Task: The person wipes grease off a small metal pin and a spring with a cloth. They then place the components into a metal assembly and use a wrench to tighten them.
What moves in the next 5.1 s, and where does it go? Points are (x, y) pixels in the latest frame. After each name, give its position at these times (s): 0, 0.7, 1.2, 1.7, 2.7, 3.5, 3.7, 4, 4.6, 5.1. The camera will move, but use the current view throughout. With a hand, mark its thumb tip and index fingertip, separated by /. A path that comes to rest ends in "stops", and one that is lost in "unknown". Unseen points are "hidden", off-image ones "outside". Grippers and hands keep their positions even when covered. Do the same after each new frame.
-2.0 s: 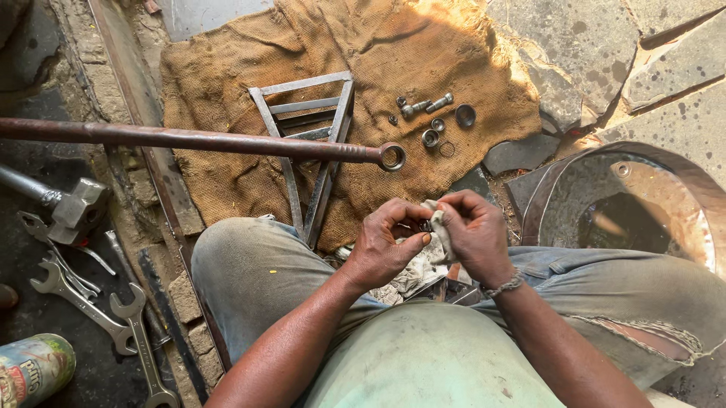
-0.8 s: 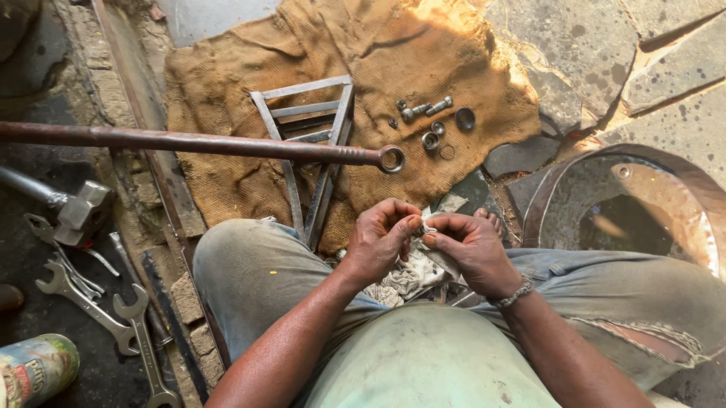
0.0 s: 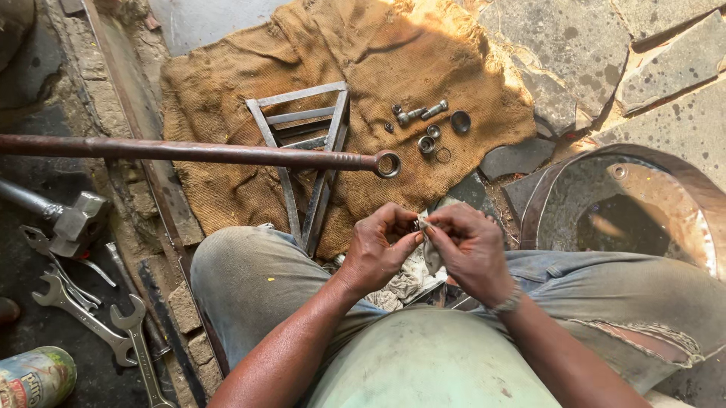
small metal coil spring: (417, 224) (427, 225) (418, 219) (421, 226) (419, 223) (413, 222) (415, 222) (420, 221) (423, 222) (465, 194)
small greasy white rag: (432, 246) (438, 244) (428, 236) (434, 248) (441, 233) (431, 249) (432, 240) (437, 238) (433, 244) (435, 230)
left hand: (419, 236)/(415, 224) (417, 229)/(424, 222) (414, 226)/(412, 218) (423, 238)/(417, 231) (413, 230)/(417, 217) (417, 236)/(417, 214) (414, 234)/(415, 214) (412, 230)/(421, 214) (421, 236)/(418, 206) (411, 234)/(415, 229)
right hand: (430, 228)/(426, 223) (442, 220)/(434, 218) (435, 231)/(434, 227) (428, 228)/(427, 224) (455, 215)/(453, 208) (440, 230)/(431, 225) (434, 230)/(428, 225) (431, 226)/(430, 222) (428, 237)/(426, 216) (472, 203)/(467, 191)

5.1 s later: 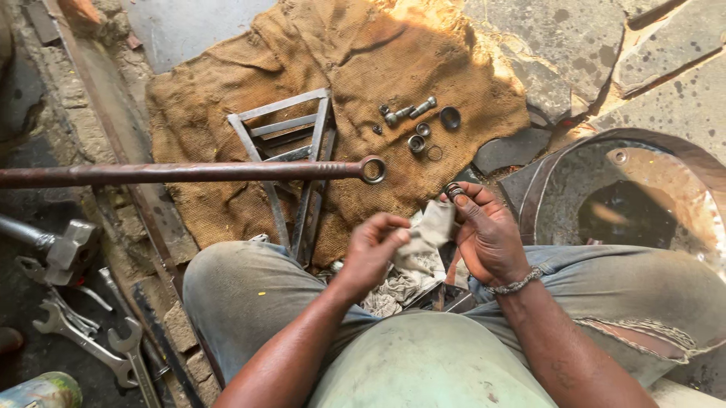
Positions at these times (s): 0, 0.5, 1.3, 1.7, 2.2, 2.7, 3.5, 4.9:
small metal coil spring: (454, 192) (427, 163) (396, 129) (393, 118) stops
small greasy white rag: (429, 229) (414, 227) (402, 248) (395, 260) (392, 258) (388, 261) (383, 253) (385, 255)
ball-headed steel pin: (398, 116) (398, 116) (398, 116) (398, 116) (398, 116) (398, 116) (398, 116) (399, 219)
dark metal nut: (377, 129) (377, 129) (377, 129) (377, 129) (377, 129) (377, 129) (381, 118) (448, 206)
left hand: (404, 234)/(409, 229) (407, 222)/(409, 214) (406, 250)/(407, 244) (399, 262)/(399, 257) (400, 258)/(401, 253) (402, 265)/(393, 261) (392, 251)/(393, 251) (387, 225)/(389, 213)
right hand: (463, 199)/(457, 188) (442, 207)/(433, 199) (407, 166)/(409, 167) (411, 150)/(411, 154) (449, 143)/(457, 128) (424, 151)/(426, 145) (382, 145)/(380, 141) (463, 213)/(451, 192)

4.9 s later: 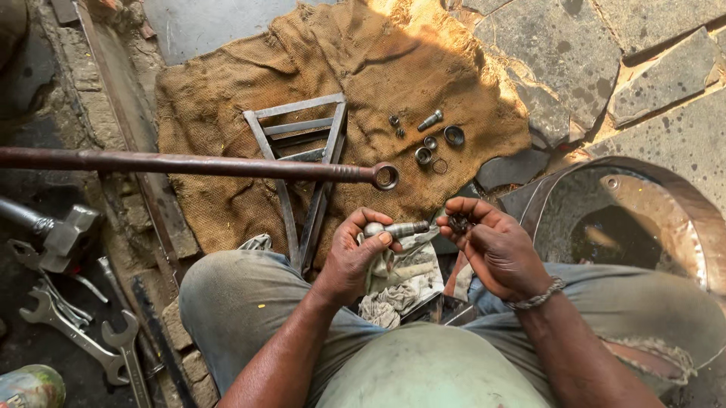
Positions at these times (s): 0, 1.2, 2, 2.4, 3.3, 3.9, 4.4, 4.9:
small greasy white rag: (383, 267) (393, 279) (395, 280) stops
ball-headed steel pin: (394, 230) (405, 236) stops
dark metal nut: (457, 222) (432, 248) (436, 249) stops
left hand: (387, 237)/(388, 225) (400, 248)/(396, 237) (400, 249)/(397, 236) (403, 248)/(400, 235) stops
right hand: (464, 228)/(451, 206) (442, 255)/(437, 233) (450, 246)/(441, 251) (444, 261)/(442, 238) (442, 264)/(441, 240) (440, 260)/(437, 238) (446, 261)/(439, 238) (443, 266)/(446, 236)

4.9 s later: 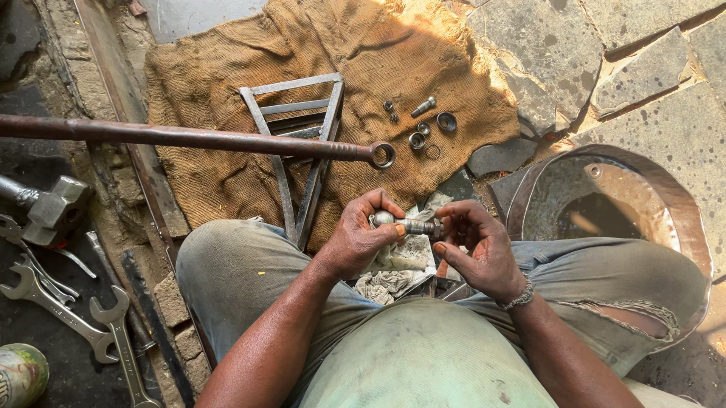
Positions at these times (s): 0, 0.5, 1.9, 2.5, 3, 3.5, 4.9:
dark metal nut: (437, 229) (436, 229) (434, 230) (439, 230) (439, 224) (437, 227) (422, 240)
left hand: (405, 231)/(399, 218) (403, 231)/(398, 218) (409, 235)/(403, 223) (407, 236)/(402, 224) (410, 232)/(405, 219) (415, 237)/(420, 223) (409, 221)/(404, 234)
right hand: (439, 248)/(442, 220) (436, 245)/(435, 221) (437, 235)/(433, 227) (437, 246)/(436, 219) (437, 244)/(434, 215) (430, 235)/(431, 223) (428, 231)/(426, 262)

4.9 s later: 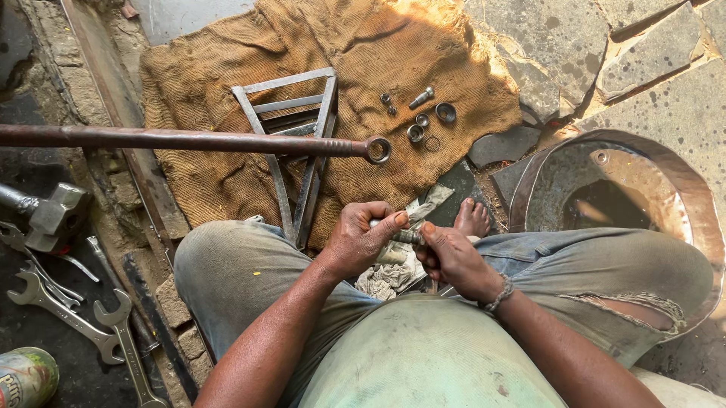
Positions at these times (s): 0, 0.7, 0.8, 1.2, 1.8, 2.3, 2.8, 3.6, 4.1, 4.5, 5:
right hand: (426, 227)/(426, 259) (414, 260)/(425, 235) (414, 253)/(426, 237) (415, 263)/(429, 238) (418, 253)/(429, 242) (416, 249)/(429, 245) (406, 253)/(426, 239) (417, 257)/(426, 234) (420, 225)/(419, 259) (413, 255)/(420, 242) (405, 251)/(419, 241)

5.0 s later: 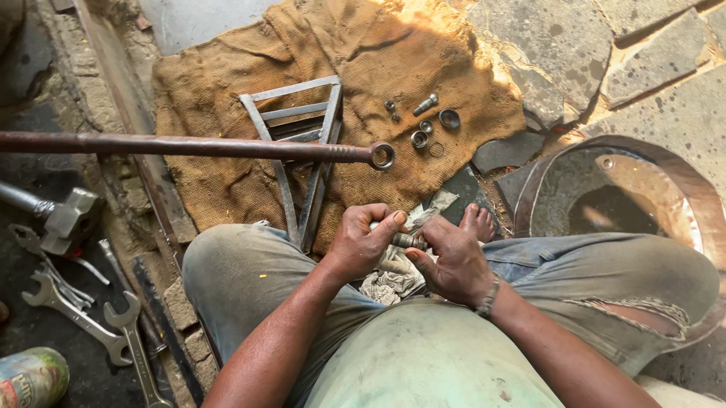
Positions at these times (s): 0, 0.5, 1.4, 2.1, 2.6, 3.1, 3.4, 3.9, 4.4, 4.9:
small greasy white rag: (390, 257) (385, 254) hidden hidden hidden hidden hidden (369, 289) hidden hidden
ball-headed steel pin: (400, 239) (394, 235) (398, 242) (403, 245) (400, 238) (399, 239) (407, 255) (399, 246) (390, 247) (393, 249)
left hand: (403, 216)/(399, 235) (393, 209)/(383, 231) (405, 219)/(393, 232) (409, 222)/(388, 238) (404, 214)/(392, 237) (401, 214)/(389, 231) (409, 229)/(391, 246) (403, 272)/(405, 261) (384, 256)/(379, 256) (381, 260)/(381, 252)
right hand: (405, 252)/(419, 242) (397, 260)/(410, 237) (398, 245)/(404, 237) (398, 248)/(408, 247) (398, 252)/(412, 237) (394, 245)/(410, 235) (399, 283)/(402, 277) (410, 231)/(420, 230) (400, 253)/(406, 252) (400, 261)/(408, 252)

